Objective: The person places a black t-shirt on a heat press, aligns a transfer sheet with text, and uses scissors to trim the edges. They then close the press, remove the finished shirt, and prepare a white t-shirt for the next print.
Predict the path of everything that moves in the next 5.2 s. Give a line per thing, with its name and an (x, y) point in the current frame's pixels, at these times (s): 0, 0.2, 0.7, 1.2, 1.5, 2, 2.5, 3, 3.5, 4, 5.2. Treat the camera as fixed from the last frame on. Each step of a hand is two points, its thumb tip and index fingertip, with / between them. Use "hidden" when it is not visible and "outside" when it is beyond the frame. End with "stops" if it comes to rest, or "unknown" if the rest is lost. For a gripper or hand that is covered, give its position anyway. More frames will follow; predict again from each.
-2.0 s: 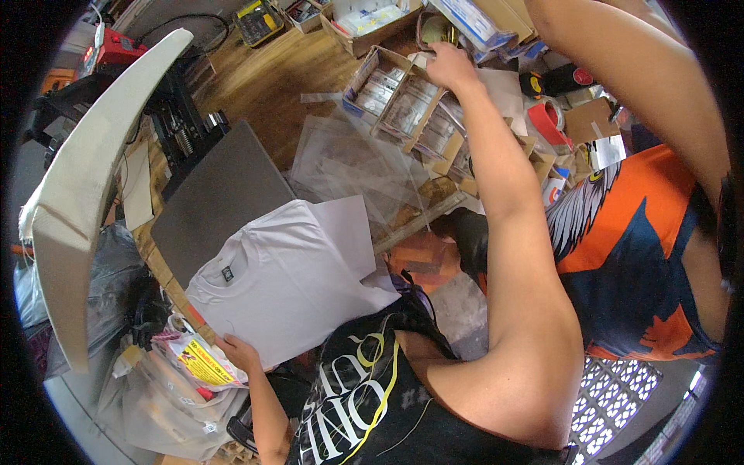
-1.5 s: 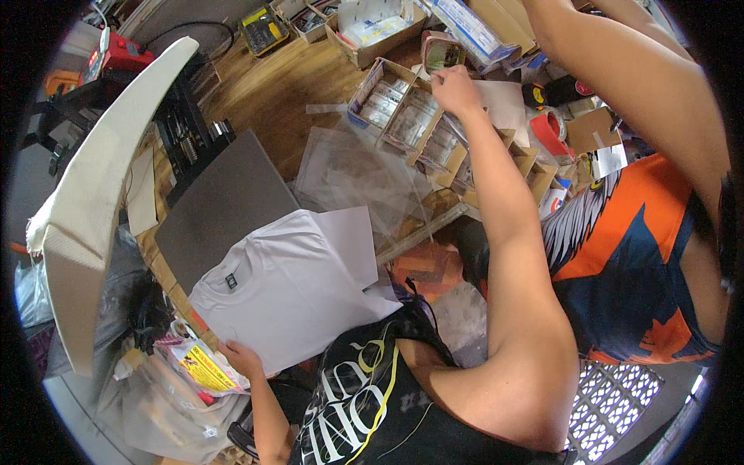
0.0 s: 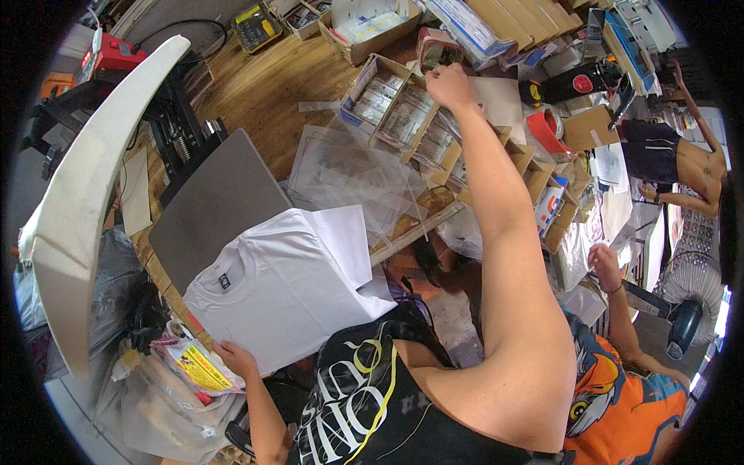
white t-shirt: (288, 291) (288, 291) (288, 291) (288, 290) (288, 290) (289, 290) (287, 287) (279, 298) (274, 357) (292, 415) (165, 424)
right hand: (429, 74)/(435, 72) (431, 73)/(437, 65) (429, 75)/(438, 64) (430, 73)/(440, 58) (431, 72)/(444, 57) (430, 73)/(439, 65) (434, 77)/(438, 61) (288, 240)/(277, 212) (362, 296)/(360, 284) (411, 410)/(410, 399) (243, 214)/(372, 46)

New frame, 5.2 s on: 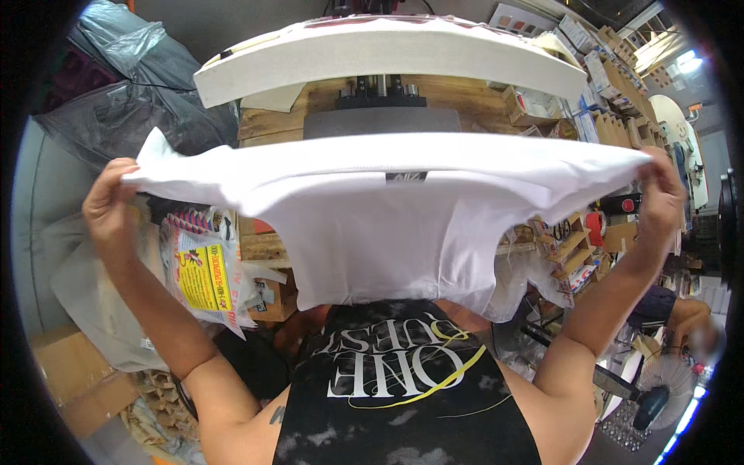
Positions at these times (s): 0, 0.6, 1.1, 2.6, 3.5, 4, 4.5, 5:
white t-shirt: (389, 215) (384, 204) (384, 197) (384, 204) (390, 221) (389, 203) (388, 205) (379, 214)
left hand: (138, 167)/(139, 160) (312, 113)/(302, 103) (295, 119)/(293, 111) (289, 281)/(298, 276) (279, 276)/(286, 276) (314, 272)/(321, 272) (276, 136)/(303, 136) (272, 145)/(288, 145)
right hand: (637, 146)/(633, 142) (444, 117)/(452, 104) (467, 208)/(468, 212) (493, 262)/(489, 265) (490, 266)/(484, 266) (469, 264)/(456, 269) (485, 138)/(471, 135) (486, 144)/(484, 142)

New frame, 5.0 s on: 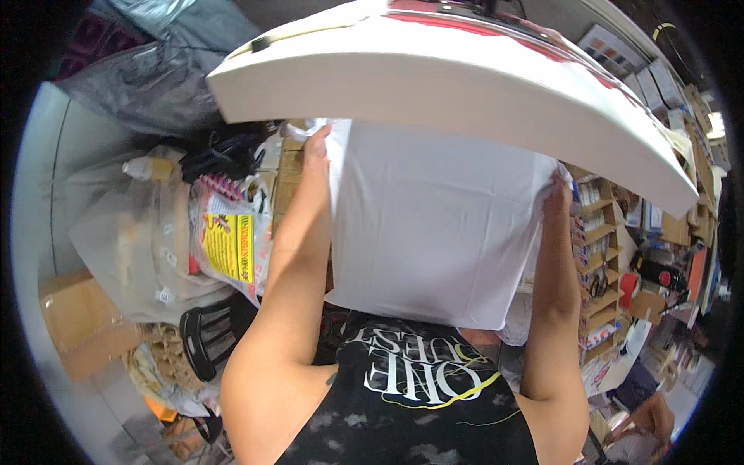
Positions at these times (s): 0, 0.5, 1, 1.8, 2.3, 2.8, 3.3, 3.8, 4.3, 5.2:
white t-shirt: (432, 221) (439, 214) (444, 215) (446, 211) (445, 219) stops
yellow printed transfer sheet: (228, 245) (228, 245) (228, 245) (228, 245) (228, 245) (230, 245) (226, 248) (321, 352) (411, 240) (429, 249)
black-handled scissors: (598, 285) (598, 285) (598, 285) (598, 285) hidden hidden hidden (589, 287) (520, 346) (461, 322)
left hand: (328, 120)/(345, 121) (345, 133)/(349, 133) (334, 260)/(349, 254) (360, 174)/(377, 178) (320, 263)/(319, 266) (279, 267)/(271, 259) (247, 247)/(247, 244) (327, 311)/(332, 302) (330, 204)/(321, 185) (459, 275)/(471, 251)
right hand: (554, 167)/(552, 165) (545, 169)/(552, 169) (520, 283)/(505, 282) (522, 201)/(511, 206) (596, 254)/(598, 255) (612, 266)/(615, 262) (579, 305)/(588, 300) (583, 287)/(595, 276) (516, 342)/(525, 326) (455, 337)/(459, 318)

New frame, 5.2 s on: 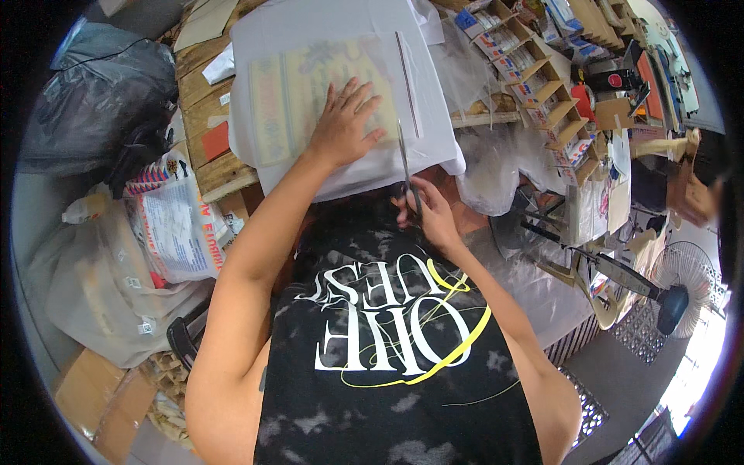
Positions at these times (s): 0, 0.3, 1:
left hand: (378, 128)/(376, 98) (386, 145)/(389, 119) (388, 145)/(397, 131)

